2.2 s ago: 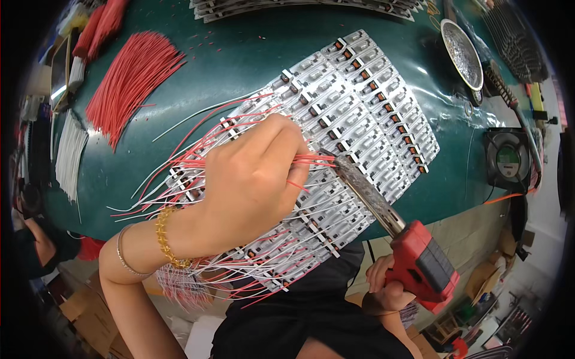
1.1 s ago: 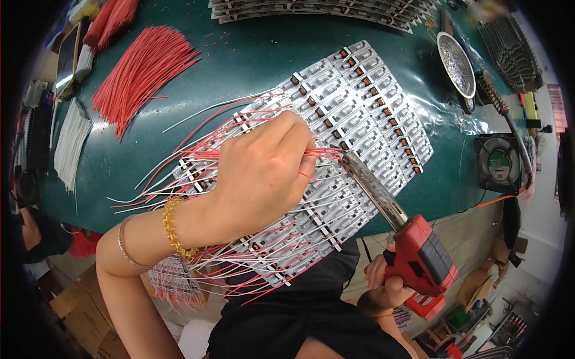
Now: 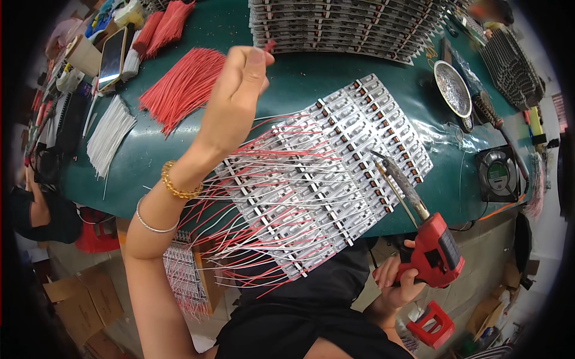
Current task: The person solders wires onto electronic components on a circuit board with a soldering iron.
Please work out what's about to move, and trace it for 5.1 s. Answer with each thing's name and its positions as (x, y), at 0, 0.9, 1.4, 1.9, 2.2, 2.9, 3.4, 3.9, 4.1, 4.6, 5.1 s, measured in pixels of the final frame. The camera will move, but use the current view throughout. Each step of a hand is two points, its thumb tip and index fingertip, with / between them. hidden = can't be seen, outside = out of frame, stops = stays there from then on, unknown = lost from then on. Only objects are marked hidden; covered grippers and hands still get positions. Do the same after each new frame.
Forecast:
red soldering gun: (436, 246) (438, 265) (432, 270) (421, 271) (424, 270) (430, 269) (424, 271) (428, 269) (427, 272) (434, 282) (419, 284)
small bunch of red wires: (268, 48) (333, 172) (335, 174) (337, 174) (337, 174) (340, 182) (344, 180) (344, 180) (346, 181) (347, 193) (343, 192)
left hand: (260, 55)/(264, 64) (331, 176)/(323, 173) (330, 176)/(321, 175) (328, 175)/(321, 174) (328, 175)/(321, 174) (331, 181)/(326, 179) (339, 182)/(328, 180) (339, 183)/(327, 182) (339, 183)/(328, 183) (341, 195)/(336, 191) (337, 194)/(333, 188)
right hand: (417, 273)/(407, 238) (419, 289)/(408, 255) (414, 301)/(403, 253) (398, 292)/(383, 275) (401, 302)/(397, 257) (411, 299)/(401, 252) (406, 301)/(396, 265) (409, 301)/(400, 261) (404, 303)/(399, 261) (416, 310)/(405, 265) (397, 303)/(380, 292)

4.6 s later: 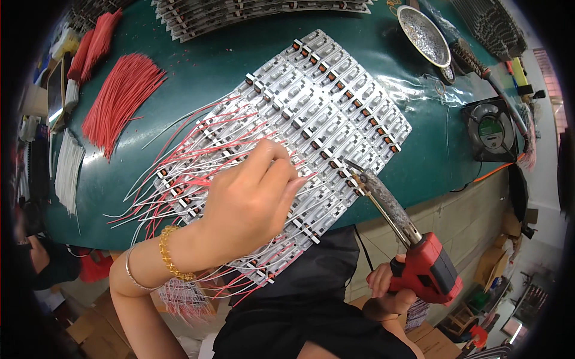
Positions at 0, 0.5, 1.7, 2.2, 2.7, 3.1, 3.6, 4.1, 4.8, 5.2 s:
red soldering gun: (429, 266) (412, 265) (423, 261) (413, 275) (421, 272) (428, 258) (435, 249) (435, 250) (434, 253) (435, 268)
small bunch of red wires: (301, 180) (296, 179) (292, 183) (310, 184) (317, 182) hidden hidden hidden hidden hidden
small bunch of red wires: hidden hidden hidden hidden hidden hidden hidden (120, 77) (187, 94) (290, 197)
left hand: (295, 183)/(287, 181) (290, 182)/(282, 178) (286, 186)/(284, 180) (303, 187)/(304, 181) (305, 185)/(307, 181) (296, 190)/(294, 174) (137, 82)/(127, 71) (121, 81)/(117, 82) (193, 98)/(184, 103) (297, 196)/(288, 199)
right hand: (410, 301)/(394, 247) (388, 291)/(370, 277) (408, 297)/(388, 241) (372, 294)/(376, 296) (398, 288)/(388, 291) (415, 287)/(407, 242) (422, 274)/(408, 235) (422, 272)/(411, 236) (417, 281)/(404, 238) (418, 298)/(403, 249)

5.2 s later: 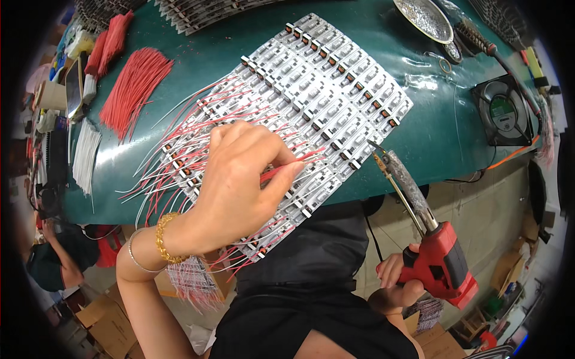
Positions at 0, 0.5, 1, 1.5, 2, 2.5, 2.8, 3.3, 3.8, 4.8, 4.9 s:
red soldering gun: (442, 258) (423, 261) (426, 263) (424, 259) (424, 261) (422, 260) (423, 264) (492, 251) (514, 130) (428, 268) (434, 268)
small bunch of red wires: (283, 169) (290, 178) (290, 176) (290, 175) (291, 176) (292, 176) (293, 177) (271, 162) (214, 184) (310, 183) (311, 183)
right hand: (421, 290)/(409, 236) (404, 297)/(393, 269) (405, 302)/(395, 243) (401, 296)/(393, 243) (399, 296)/(394, 250) (398, 296)/(391, 242) (399, 299)/(391, 242) (467, 278)/(477, 209) (495, 141)/(490, 123) (407, 280)/(397, 283) (410, 285)/(401, 277)

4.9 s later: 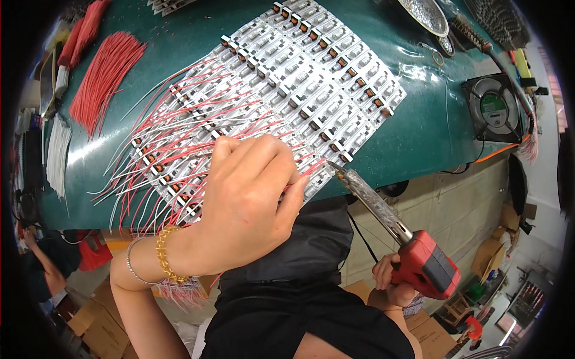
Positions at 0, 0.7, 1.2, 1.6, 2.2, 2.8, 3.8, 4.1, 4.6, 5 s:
red soldering gun: (424, 261) (423, 263) (433, 262) (423, 265) (417, 266) (459, 248) (433, 76) (460, 91) (412, 86) (404, 95)
white circuit board panel: (265, 118) (265, 118) (265, 118) (265, 118) (265, 118) (265, 118) (260, 130) stops
small bunch of red wires: (298, 178) (300, 177) (291, 172) (319, 178) (317, 180) (221, 107) (219, 49) (234, 27) (236, 49) (236, 50)
left hand: (293, 182)/(287, 181) (292, 181)/(284, 187) (291, 175)/(285, 179) (311, 183)/(303, 188) (306, 183)/(303, 191) (217, 124)/(208, 116) (215, 51)/(210, 57) (234, 27)/(228, 33) (251, 40)/(237, 49) (250, 42)/(236, 51)
right hand: (402, 279)/(390, 270) (401, 296)/(389, 256) (415, 295)/(397, 241) (411, 300)/(391, 249) (399, 296)/(381, 269) (434, 277)/(434, 213) (428, 106)/(391, 87) (433, 123)/(421, 87) (416, 116)/(379, 105) (399, 126)/(373, 123)

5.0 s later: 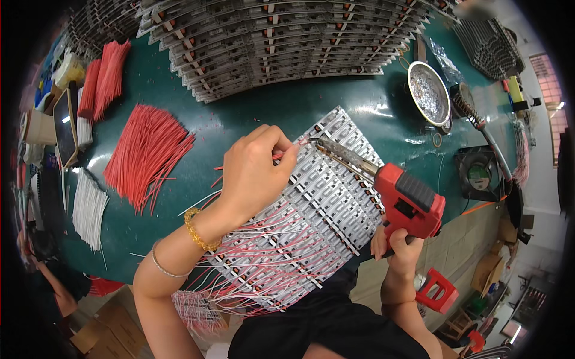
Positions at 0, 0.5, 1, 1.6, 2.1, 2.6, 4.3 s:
red soldering gun: (406, 198) (405, 202) (405, 205) (432, 210) (407, 210) (406, 213) (406, 224)
small bunch of red wires: (282, 154) (284, 154) (282, 154) (292, 150) (292, 158) hidden (306, 163)
right hand: (399, 231)/(382, 212) (394, 234)/(380, 212) (392, 236)/(381, 208) (417, 242)/(401, 206) (395, 239)/(382, 222) (394, 245)/(384, 213) (380, 253)/(384, 239)

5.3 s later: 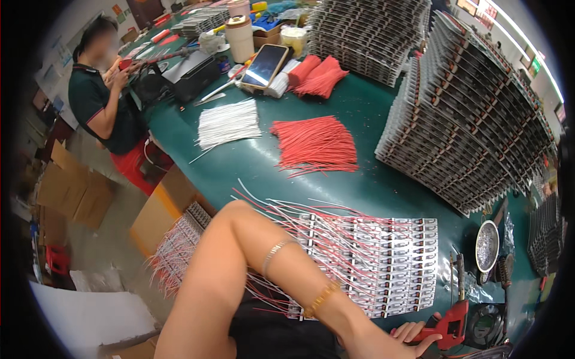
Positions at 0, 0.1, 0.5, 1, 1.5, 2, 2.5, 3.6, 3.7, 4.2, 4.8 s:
red soldering gun: (452, 325) (453, 326) (448, 331) (446, 332) (446, 333) (444, 336) (445, 335) (447, 329) (446, 329) (447, 324) (511, 314)
small bunch of red wires: hidden hidden hidden (321, 126) (340, 128) (370, 152) (361, 145) (401, 226) stops
left hand: outside/(404, 358) outside/(400, 357) (359, 165)/(361, 158) (324, 131)/(317, 128) (337, 131)/(333, 127) (379, 168)/(380, 167) (366, 161)/(369, 157) (407, 231)/(400, 227) (408, 235)/(401, 229) (403, 235)/(397, 229) (403, 235)/(397, 230)
right hand: (441, 337)/(410, 337) (443, 339)/(410, 337) (438, 342)/(439, 318) (435, 341)/(436, 318) (432, 343)/(435, 319) (428, 347)/(429, 321) (432, 348)/(433, 322) (432, 340)/(430, 317) (430, 341)/(428, 318) (436, 335)/(430, 313) (497, 313)/(485, 322)

